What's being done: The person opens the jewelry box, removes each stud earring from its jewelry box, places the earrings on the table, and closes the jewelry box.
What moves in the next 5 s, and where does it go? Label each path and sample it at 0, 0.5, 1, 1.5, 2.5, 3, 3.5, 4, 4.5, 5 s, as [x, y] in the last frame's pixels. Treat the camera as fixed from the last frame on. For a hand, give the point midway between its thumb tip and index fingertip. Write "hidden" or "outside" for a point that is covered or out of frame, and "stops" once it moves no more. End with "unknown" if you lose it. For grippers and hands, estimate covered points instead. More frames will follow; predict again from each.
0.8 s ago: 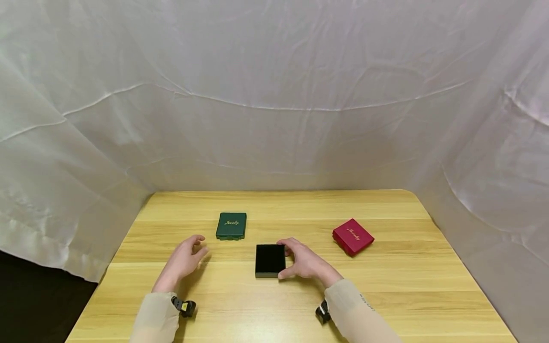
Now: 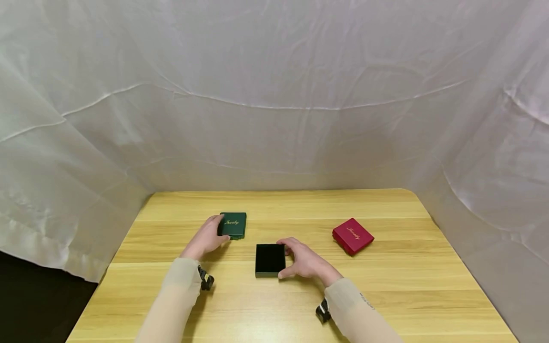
green jewelry box lid: [232, 225] [233, 225] [233, 229] [235, 229] [241, 230] [255, 235] [263, 243] [268, 248] [269, 255] [269, 255]
left hand: [228, 224] [233, 225] [233, 229] [232, 230] [239, 232] [252, 237] [261, 244] [262, 249] [263, 255] [263, 256]
right hand: [278, 258] [278, 258] [278, 258] [279, 258] [278, 255] [277, 246] [275, 243] [279, 249] [279, 255] [279, 256]

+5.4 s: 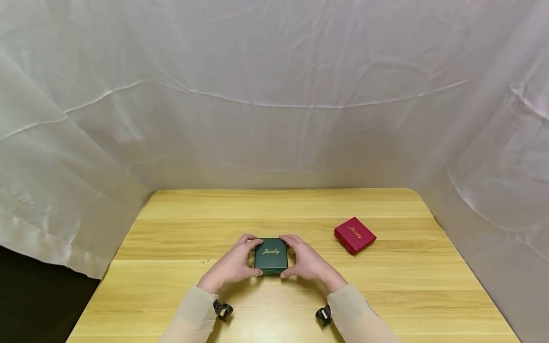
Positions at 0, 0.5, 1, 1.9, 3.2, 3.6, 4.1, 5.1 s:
green jewelry box lid: [271, 254] [270, 254] [270, 255] [270, 256] [270, 257] [271, 257] [271, 257] [252, 259]
left hand: [265, 255] [264, 256] [264, 256] [264, 257] [265, 259] [266, 254] [265, 253] [247, 254]
right hand: [281, 255] [280, 254] [280, 255] [280, 257] [278, 257] [278, 257] [279, 257] [261, 259]

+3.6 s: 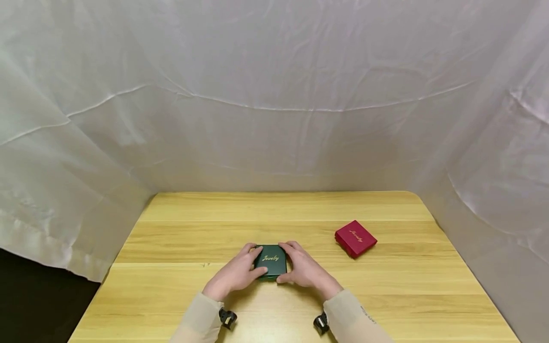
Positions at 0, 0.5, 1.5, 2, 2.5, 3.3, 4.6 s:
green jewelry box lid: [271, 260] [272, 260] [253, 262] [238, 263] [231, 262] stops
left hand: [266, 257] [265, 256] [248, 257] [234, 258] [226, 257] [221, 257] [226, 249]
right hand: [279, 260] [279, 260] [262, 262] [248, 263] [240, 261] [241, 260] [270, 249]

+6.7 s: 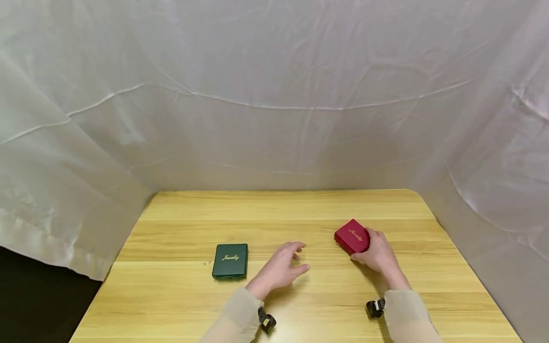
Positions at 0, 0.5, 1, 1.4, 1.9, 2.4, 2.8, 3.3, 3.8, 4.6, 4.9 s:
red jewelry box lid: [354, 236] [346, 241] [333, 247] [324, 248] [310, 253] [296, 258] stops
left hand: [309, 255] [318, 253] [320, 253] [313, 249] [300, 252] [288, 257] [284, 259] stops
right hand: [361, 242] [355, 246] [342, 250] [333, 251] [318, 254] [304, 259] stops

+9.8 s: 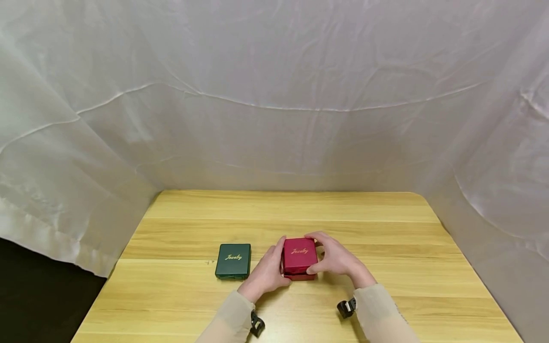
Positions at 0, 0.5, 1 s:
red jewelry box lid: [300, 253] [311, 242] [329, 232]
red jewelry box base with black insert: [299, 274] [299, 263] [299, 263]
right hand: [307, 253] [319, 241] [337, 232]

